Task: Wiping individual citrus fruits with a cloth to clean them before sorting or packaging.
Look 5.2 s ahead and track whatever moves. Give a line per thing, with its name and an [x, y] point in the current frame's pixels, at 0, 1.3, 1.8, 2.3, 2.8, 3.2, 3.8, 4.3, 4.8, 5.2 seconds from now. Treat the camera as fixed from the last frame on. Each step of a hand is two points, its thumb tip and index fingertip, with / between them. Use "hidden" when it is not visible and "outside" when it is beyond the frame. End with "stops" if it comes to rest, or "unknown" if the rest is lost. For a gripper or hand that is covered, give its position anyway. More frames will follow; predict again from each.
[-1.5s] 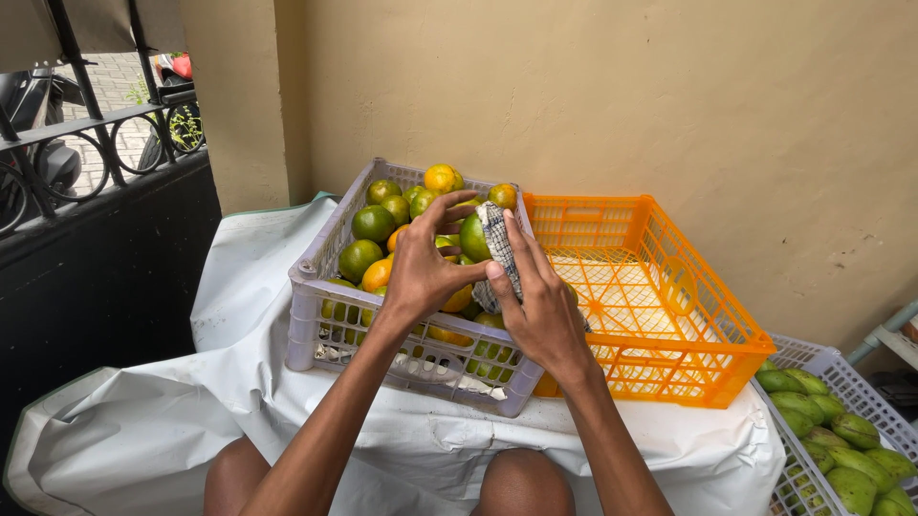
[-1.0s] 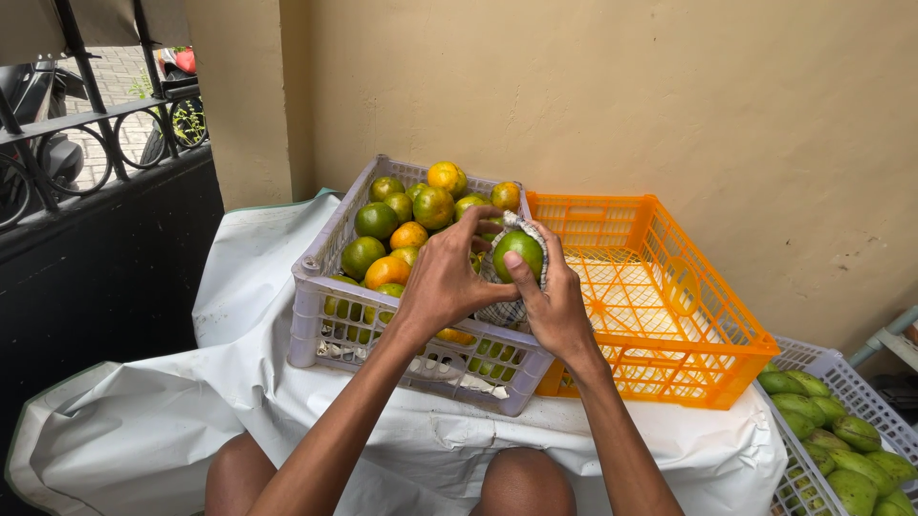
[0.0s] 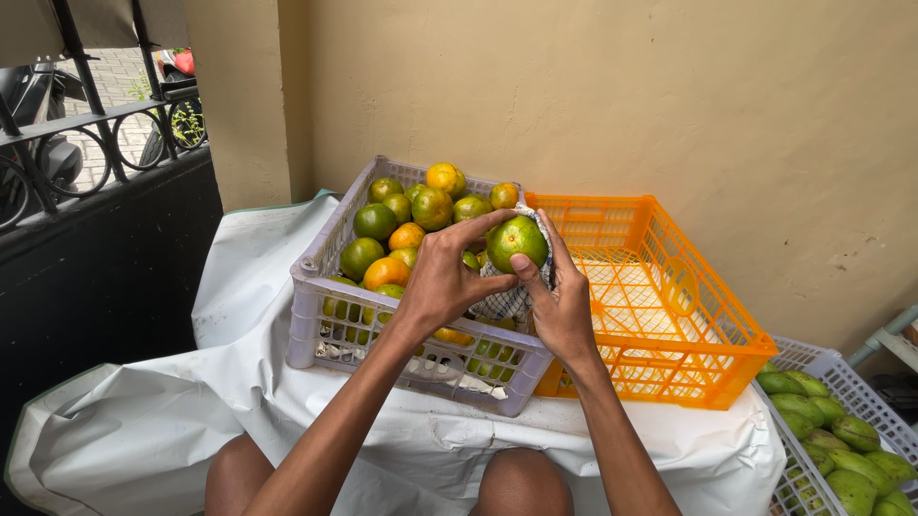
green citrus fruit: [516, 244] [513, 254] [493, 248] [495, 249] [513, 257] [507, 257] [509, 255] [506, 258] [496, 221] [516, 251]
checkered cloth: [519, 280] [519, 283] [505, 248] [506, 248] [516, 281] [514, 251] [512, 248] [512, 251] [513, 253] [523, 253]
left hand: [516, 275]/[513, 210] [507, 281]/[513, 215] [509, 274]/[485, 203] [513, 272]/[475, 188] [520, 285]/[495, 192] [517, 276]/[502, 217] [524, 272]/[497, 231] [522, 287]/[511, 223] [499, 220]/[487, 213] [526, 272]/[509, 229]
right hand: [517, 255]/[538, 211] [495, 274]/[522, 229] [495, 273]/[496, 217] [504, 270]/[499, 220] [535, 253]/[526, 224] [513, 267]/[514, 211] [526, 272]/[511, 217] [510, 276]/[498, 225] [500, 279]/[521, 204] [529, 265]/[530, 210]

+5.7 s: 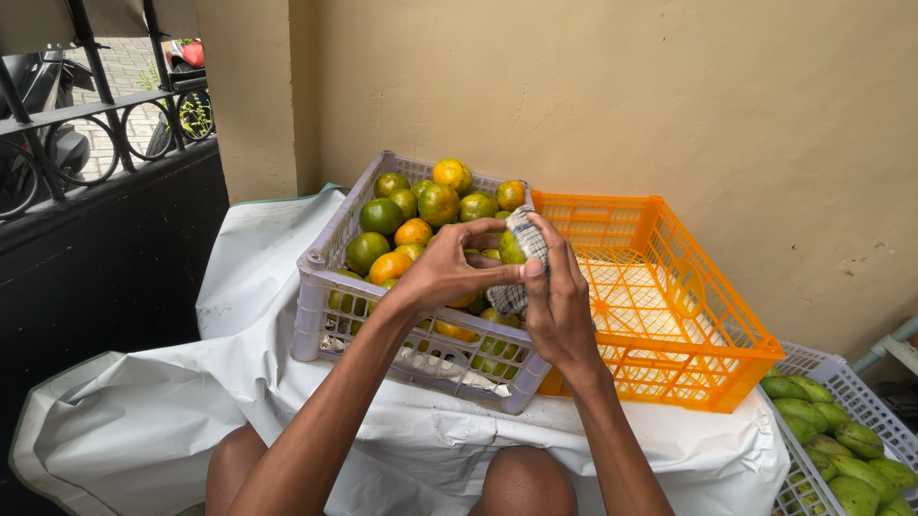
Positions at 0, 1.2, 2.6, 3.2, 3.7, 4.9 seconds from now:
green citrus fruit: [518, 247] [506, 229] [504, 221] [498, 215] [501, 232] [502, 230]
checkered cloth: [526, 252] [530, 266] [524, 268] [519, 269] [513, 246] [527, 240]
left hand: [526, 274]/[509, 228] [521, 257]/[499, 210] [514, 246]/[490, 204] [507, 236]/[480, 199] [519, 262]/[497, 212] [517, 259]/[495, 207]
right hand: [534, 259]/[530, 207] [521, 267]/[536, 221] [549, 257]/[541, 229] [542, 258]/[534, 234] [514, 262]/[516, 210] [527, 266]/[524, 213]

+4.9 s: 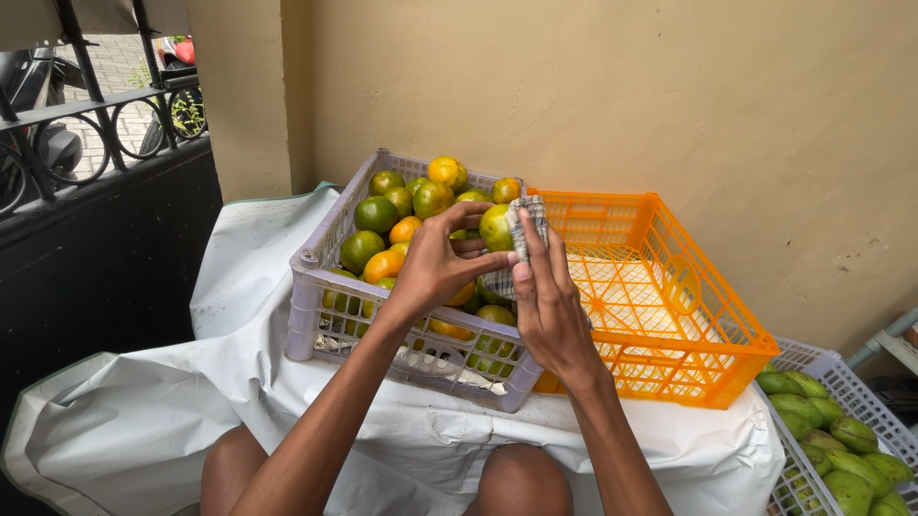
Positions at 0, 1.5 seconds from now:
green citrus fruit: [501, 229] [535, 278]
checkered cloth: [525, 239] [550, 280]
left hand: [515, 259]/[493, 206] [522, 317]/[541, 248]
right hand: [525, 266]/[522, 213] [569, 255]/[545, 238]

